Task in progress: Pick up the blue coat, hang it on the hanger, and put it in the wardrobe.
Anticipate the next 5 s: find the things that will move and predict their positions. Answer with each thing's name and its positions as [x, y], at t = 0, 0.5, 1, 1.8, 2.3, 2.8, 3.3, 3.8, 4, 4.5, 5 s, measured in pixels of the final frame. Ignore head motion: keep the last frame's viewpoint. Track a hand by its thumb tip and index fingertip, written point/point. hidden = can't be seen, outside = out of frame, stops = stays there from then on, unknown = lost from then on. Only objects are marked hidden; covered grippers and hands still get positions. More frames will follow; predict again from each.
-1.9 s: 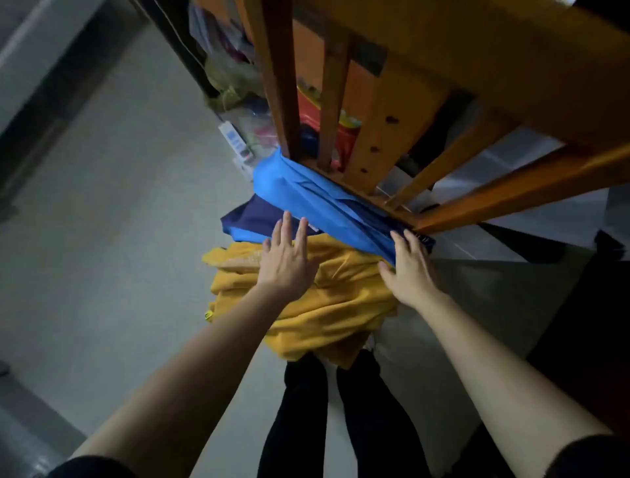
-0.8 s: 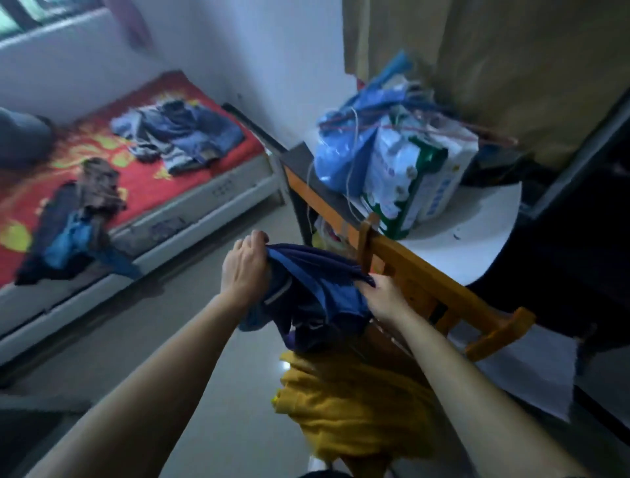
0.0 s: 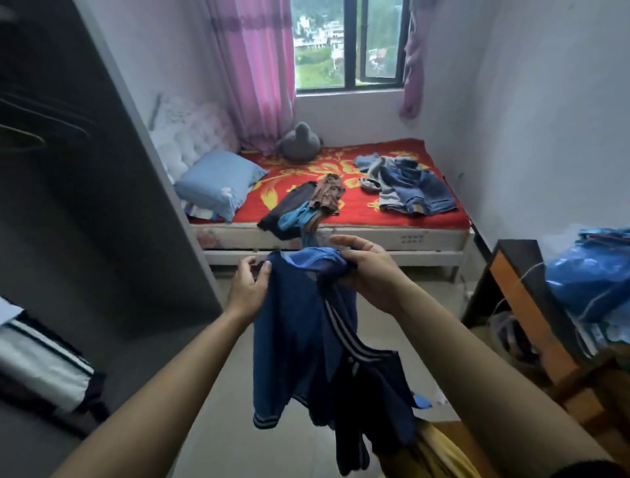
blue coat with striped navy sleeves: [320, 340] [191, 304] [150, 242] [95, 220] [46, 221] [27, 228] [10, 226] [20, 241] [39, 252] [71, 252] [64, 241]
lime green hanger: hidden outside outside outside outside outside outside [42, 182] [52, 177] [80, 186] [66, 184]
left hand: [266, 264]/[260, 262] [171, 294]/[168, 300] [83, 241]/[82, 234] [27, 200]/[5, 180] outside outside outside outside outside outside outside
right hand: [340, 252]/[330, 240] [169, 199]/[159, 189] [160, 163]/[165, 151] [76, 152]/[73, 151] [40, 135]/[35, 130] [4, 139]/[6, 125] outside [49, 187]/[44, 183] [58, 175]/[77, 192] [98, 189]/[117, 204] [74, 186]/[98, 199]

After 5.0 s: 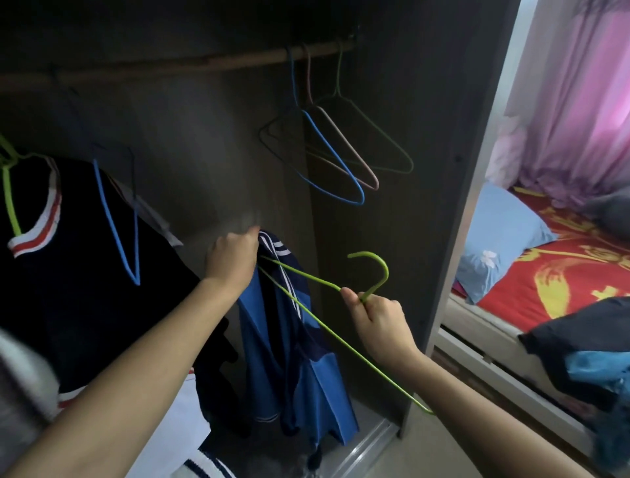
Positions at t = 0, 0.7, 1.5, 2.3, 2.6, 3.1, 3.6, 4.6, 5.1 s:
blue coat with striped navy sleeves: [293, 350] [302, 346] [291, 318] [335, 344] [346, 351] [312, 321] [301, 327] [312, 325] [306, 318]
lime green hanger: [340, 306] [335, 273] [336, 241] [312, 265] [309, 242] [286, 199] [289, 200] [297, 188] [281, 185]
left hand: [249, 240]/[252, 235] [291, 261]/[285, 234] [263, 223]/[284, 198] [285, 251]/[276, 247] [296, 246]/[291, 261] [261, 195]/[262, 206] [255, 188]/[255, 199] [251, 177]/[257, 199] [239, 180]/[238, 213]
right hand: [346, 289]/[368, 324] [328, 251]/[337, 280] [338, 307]/[344, 303] [377, 220]/[383, 227] [347, 244]/[345, 238] [350, 233]/[369, 196] [350, 241]/[356, 250] [361, 210]/[369, 236] [338, 184]/[318, 211]

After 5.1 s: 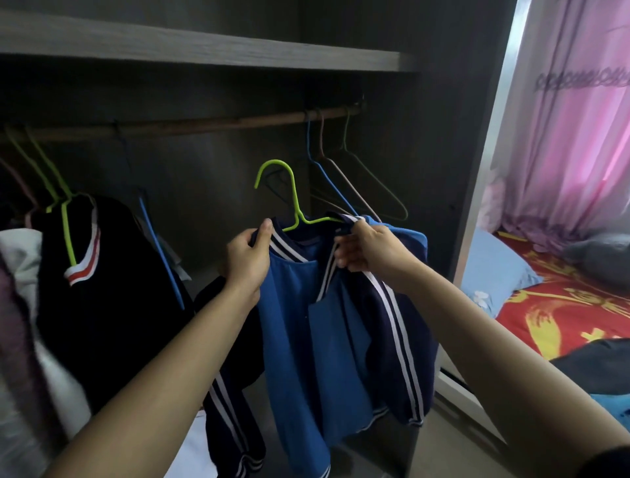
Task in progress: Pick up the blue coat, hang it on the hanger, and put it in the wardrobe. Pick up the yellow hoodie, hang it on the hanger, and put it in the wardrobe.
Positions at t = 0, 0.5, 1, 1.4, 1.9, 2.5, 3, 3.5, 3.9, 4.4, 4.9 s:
blue coat with striped navy sleeves: [330, 345] [334, 336] [317, 288] [255, 301] [229, 313] [245, 324] stops
lime green hanger: [299, 225] [312, 205] [285, 140] [197, 150] [153, 154] hidden hidden hidden hidden hidden hidden
left hand: [266, 219]/[264, 248] [256, 199]/[267, 216] [203, 163]/[190, 137] [137, 185]/[123, 126] [153, 151]/[135, 128] [408, 350]/[395, 307] unknown
right hand: [354, 225]/[336, 248] [355, 226]/[373, 224] [321, 161]/[337, 170] [226, 199]/[238, 204] [235, 248]/[256, 263] [533, 404]/[588, 359] unknown

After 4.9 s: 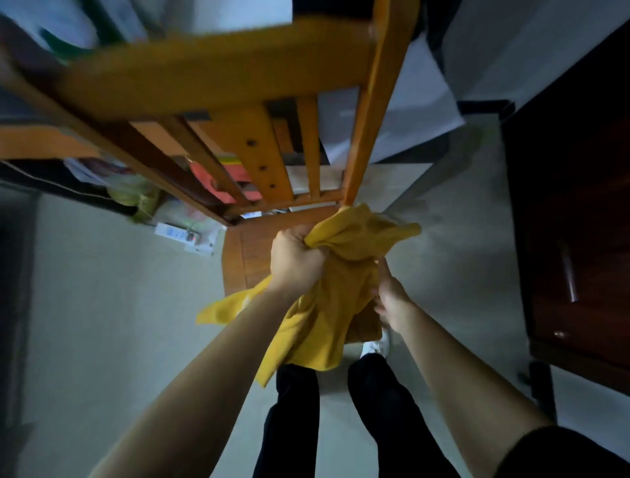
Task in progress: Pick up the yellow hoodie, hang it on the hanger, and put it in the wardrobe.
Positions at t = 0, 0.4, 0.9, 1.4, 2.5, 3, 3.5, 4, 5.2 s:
yellow hoodie: [325, 291] [281, 238] [82, 460] outside hidden outside hidden hidden hidden
right hand: [382, 252]/[373, 270] [405, 190]/[347, 218] [207, 224]/[209, 287] outside unknown

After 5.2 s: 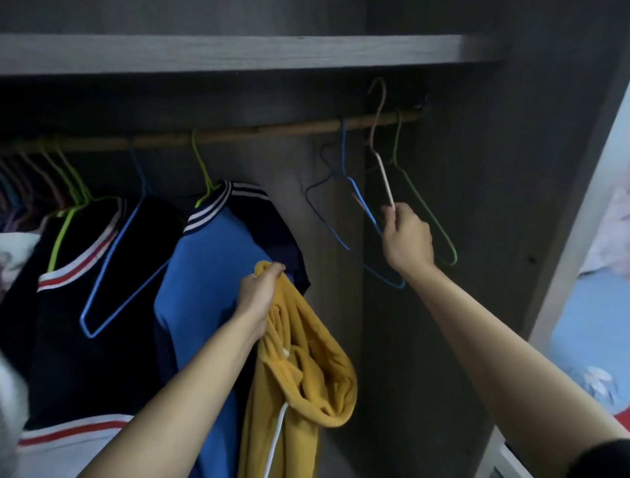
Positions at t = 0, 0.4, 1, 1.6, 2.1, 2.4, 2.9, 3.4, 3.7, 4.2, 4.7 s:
yellow hoodie: [293, 375] [308, 420] outside outside outside outside outside outside outside outside outside
pale pink hanger: [382, 177] [402, 213] outside outside outside outside outside outside outside outside outside
left hand: [283, 265]/[279, 280] [309, 302]/[300, 315] [361, 366]/[360, 367] [396, 384]/[393, 381] [343, 352]/[335, 346] [417, 399]/[415, 376] [376, 384]/[367, 401] [374, 397]/[371, 416] [447, 426]/[446, 434] [370, 373]/[357, 312] [459, 391]/[459, 389]
right hand: [390, 208]/[386, 215] [419, 275]/[418, 290] outside outside outside outside outside outside outside [524, 441]/outside outside/[593, 431]

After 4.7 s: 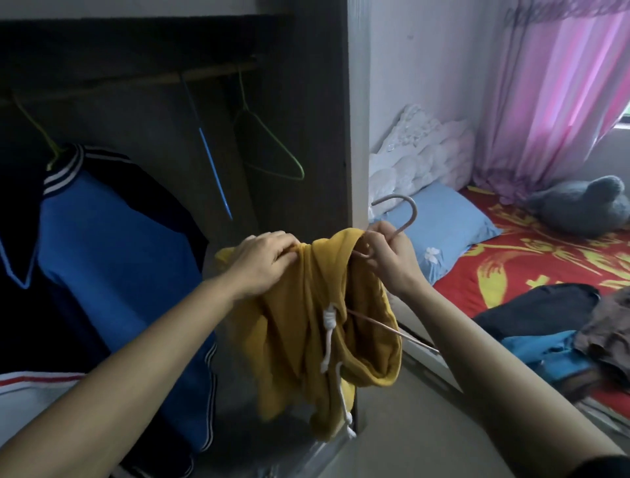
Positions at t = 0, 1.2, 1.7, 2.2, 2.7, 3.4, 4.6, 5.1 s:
yellow hoodie: [310, 320] [285, 331] [287, 370] [330, 372] [345, 373] [339, 408] [358, 367] [332, 376]
pale pink hanger: [379, 276] [321, 279] [282, 287] [318, 299] [331, 283] [316, 306] [338, 272] [305, 270]
left hand: [298, 249]/[301, 251] [318, 248]/[289, 270] [280, 295]/[256, 299] [320, 309]/[316, 309] [322, 283]/[326, 295] [322, 317]/[321, 321] [301, 289]/[299, 280] [273, 277]/[272, 270]
right hand: [366, 229]/[360, 242] [331, 328]/[334, 339] [411, 294]/[412, 298] [361, 275]/[355, 253] [353, 292]/[350, 286] [344, 323]/[337, 313] [352, 285]/[353, 281] [319, 280]/[321, 280]

